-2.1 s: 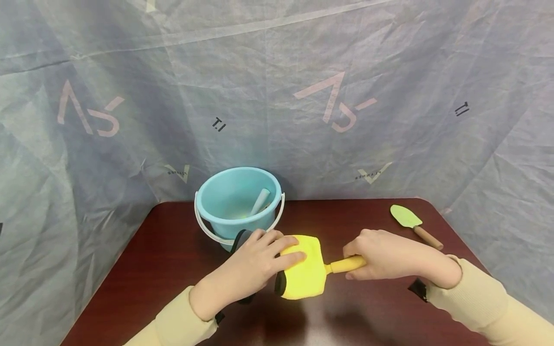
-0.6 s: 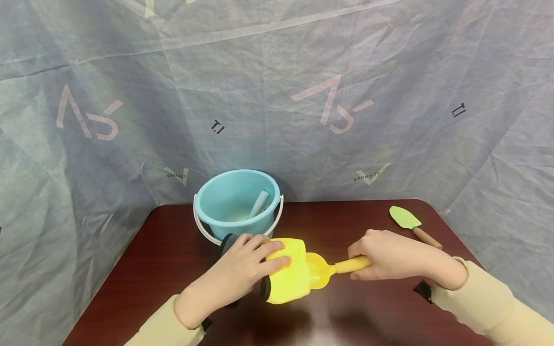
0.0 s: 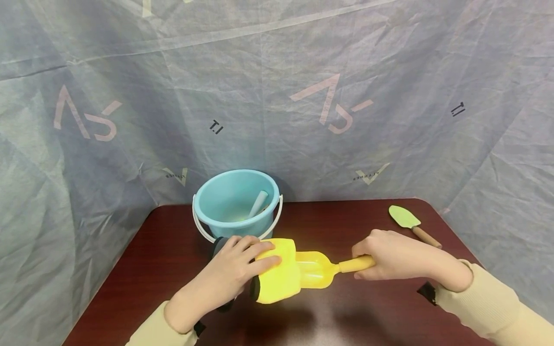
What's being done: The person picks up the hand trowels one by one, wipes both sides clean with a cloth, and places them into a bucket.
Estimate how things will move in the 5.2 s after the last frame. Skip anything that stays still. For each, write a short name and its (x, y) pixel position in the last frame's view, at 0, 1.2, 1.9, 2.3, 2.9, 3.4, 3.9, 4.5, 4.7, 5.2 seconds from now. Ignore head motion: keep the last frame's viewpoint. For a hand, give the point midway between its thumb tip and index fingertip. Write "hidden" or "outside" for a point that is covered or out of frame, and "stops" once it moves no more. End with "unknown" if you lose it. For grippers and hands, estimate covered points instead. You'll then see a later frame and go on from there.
yellow and black cloth: (274, 271) (248, 270) (249, 253) (260, 248) (283, 248) (296, 259) (298, 263) (297, 266) (294, 267) (287, 267)
yellow plastic trowel: (329, 269) (331, 265) (330, 262) (326, 262) (322, 259) (326, 257) (326, 257) (324, 259) stops
left hand: (265, 265) (238, 260) (238, 243) (251, 237) (272, 238) (287, 248) (290, 256) (288, 257) (287, 257) (280, 259)
right hand: (365, 275) (368, 273) (366, 272) (361, 268) (353, 263) (347, 263) (346, 263) unknown

